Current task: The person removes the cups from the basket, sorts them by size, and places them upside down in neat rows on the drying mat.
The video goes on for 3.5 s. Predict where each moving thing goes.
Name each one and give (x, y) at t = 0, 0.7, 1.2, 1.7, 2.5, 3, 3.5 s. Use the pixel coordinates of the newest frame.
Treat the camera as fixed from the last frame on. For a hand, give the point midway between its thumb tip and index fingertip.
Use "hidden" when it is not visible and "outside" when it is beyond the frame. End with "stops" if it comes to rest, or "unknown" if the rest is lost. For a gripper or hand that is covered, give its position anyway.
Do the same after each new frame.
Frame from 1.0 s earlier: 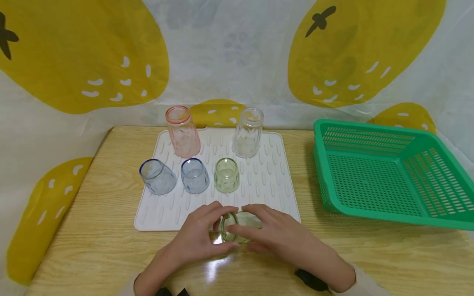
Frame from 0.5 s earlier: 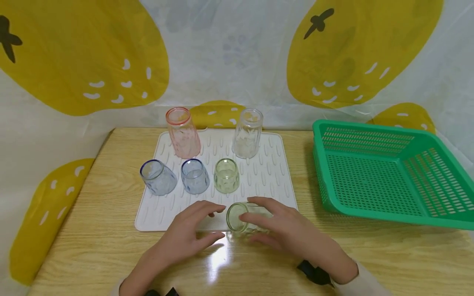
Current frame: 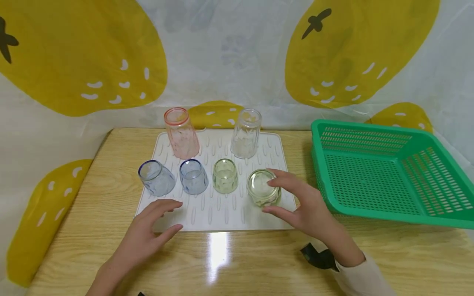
small green glass cup: (264, 187) (273, 163) (271, 163) (263, 169) stops
left hand: (185, 218) (148, 213) (150, 216) stops
right hand: (272, 199) (288, 170) (284, 166) (274, 171) (271, 174) stops

